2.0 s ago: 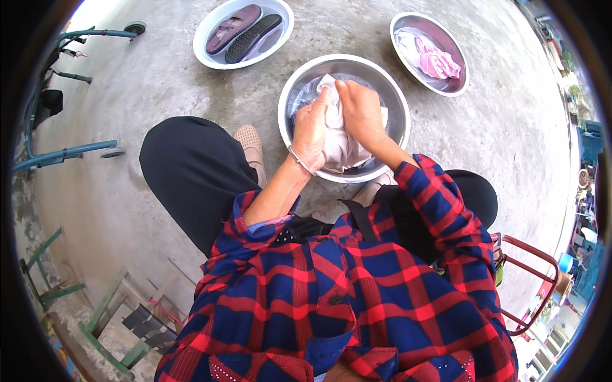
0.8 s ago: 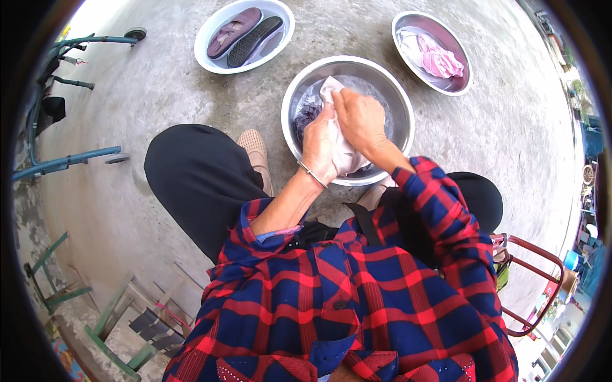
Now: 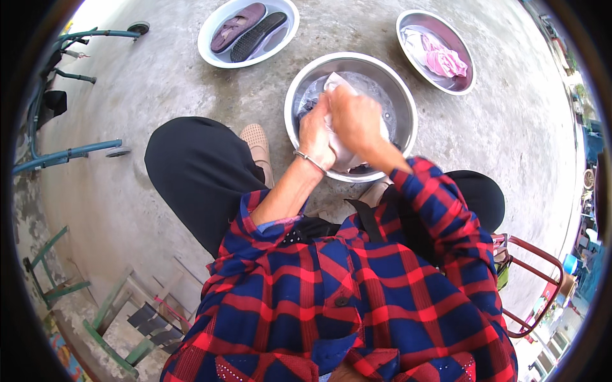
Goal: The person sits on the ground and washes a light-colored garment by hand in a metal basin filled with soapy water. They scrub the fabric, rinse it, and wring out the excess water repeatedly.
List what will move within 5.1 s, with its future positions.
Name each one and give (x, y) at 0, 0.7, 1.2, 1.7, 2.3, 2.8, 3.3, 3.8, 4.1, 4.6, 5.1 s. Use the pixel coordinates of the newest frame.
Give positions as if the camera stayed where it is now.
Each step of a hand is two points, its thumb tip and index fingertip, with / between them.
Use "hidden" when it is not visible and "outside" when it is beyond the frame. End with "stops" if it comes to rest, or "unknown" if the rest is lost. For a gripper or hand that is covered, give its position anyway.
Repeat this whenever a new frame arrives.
pale pink garment: (344, 134) (351, 116) (350, 118) (349, 124) (338, 128) (339, 128) (344, 131) (348, 126) stops
left hand: (321, 94)/(337, 99) (312, 96)/(323, 106) (282, 67)/(301, 88) (289, 83)/(302, 98) (314, 128)/(322, 128) (314, 134)/(319, 128) (309, 115)/(310, 121) (295, 92)/(303, 92) (300, 119)/(308, 117) (305, 109)/(311, 111) (287, 103)/(282, 107)
right hand: (325, 99)/(336, 103) (301, 135)/(313, 133) (399, 70)/(386, 88) (387, 117)/(385, 117) (362, 135)/(360, 145) (366, 125)/(355, 121) (384, 123)/(375, 119) (399, 128)/(393, 123) (397, 133)/(390, 127) (400, 129)/(393, 124) (405, 134)/(400, 129)

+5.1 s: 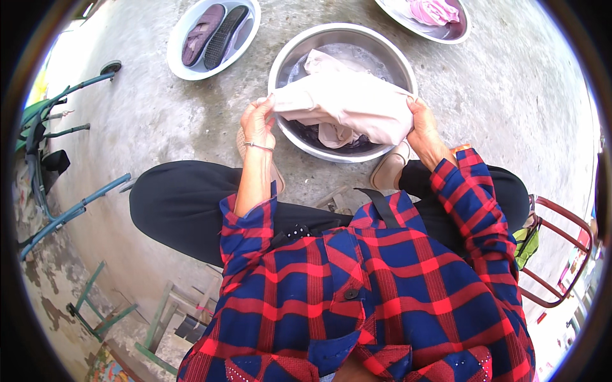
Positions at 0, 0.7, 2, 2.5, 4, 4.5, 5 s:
pale pink garment: (344, 103) (339, 111) (337, 109) (337, 114) (340, 103) stops
orange detergent bag: (461, 148) (461, 148) (461, 148) (452, 168) (453, 179) (451, 181) (451, 174)
left hand: (270, 96)/(267, 101) (284, 113)/(293, 109) (279, 106)/(282, 100) (279, 103)/(289, 104) (293, 95)/(300, 96) stops
right hand: (407, 98)/(400, 93) (403, 110)/(397, 107) (442, 77)/(439, 78) (466, 174)/(468, 176) (459, 178)/(461, 185) (454, 184)/(459, 185) (458, 176)/(465, 179)

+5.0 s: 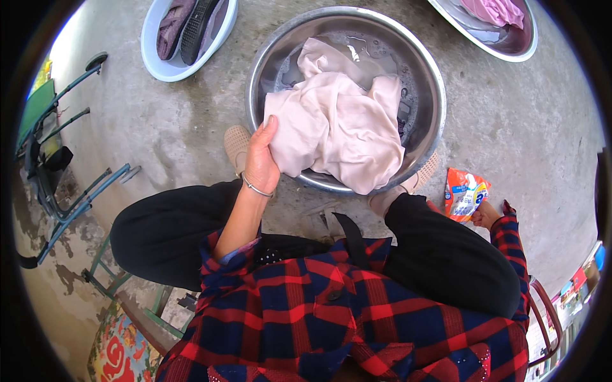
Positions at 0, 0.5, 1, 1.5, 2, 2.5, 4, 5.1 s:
pale pink garment: (335, 124) (337, 123) (336, 123) (335, 124) (334, 123) (335, 122) (321, 137) (318, 123)
orange detergent bag: (465, 194) (469, 191) (467, 188) (484, 165) (483, 163) (478, 169) (437, 264) (437, 264)
left hand: (273, 115)/(288, 110) (275, 116)/(289, 110) (275, 117)/(289, 110) (274, 117)/(288, 110) (274, 118)/(289, 112) (276, 117)/(291, 111) (270, 138)/(298, 124) (278, 134)/(284, 121)
right hand: (471, 200)/(477, 208) (472, 199)/(480, 206) (471, 199)/(479, 202) (494, 165)/(493, 165) (490, 166)/(491, 165) (484, 170)/(481, 170) (356, 120)/(365, 126) (324, 138)/(325, 124)

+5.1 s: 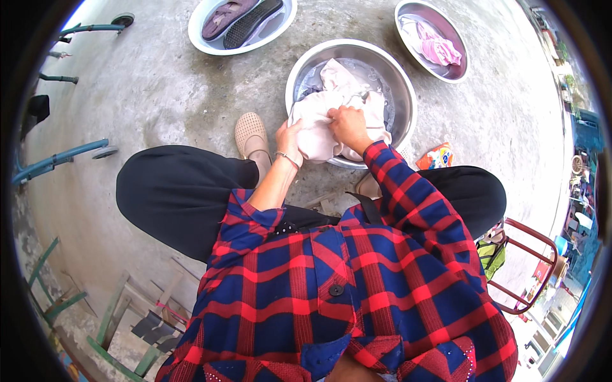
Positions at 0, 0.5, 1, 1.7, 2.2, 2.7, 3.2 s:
pale pink garment: (330, 117) (351, 111) (362, 96) (354, 118) (354, 123) (360, 117) (356, 113)
left hand: (301, 118)/(301, 114) (323, 84)/(329, 81) (316, 77)/(335, 89) (339, 83)/(353, 89) (336, 81)/(348, 89) (341, 80)/(354, 89) (315, 61)/(334, 66)
right hand: (331, 130)/(332, 120) (365, 97)/(358, 96) (334, 118)/(338, 112) (353, 97)/(359, 95) (351, 98)/(360, 86) (343, 106)/(351, 104) (364, 75)/(356, 82)

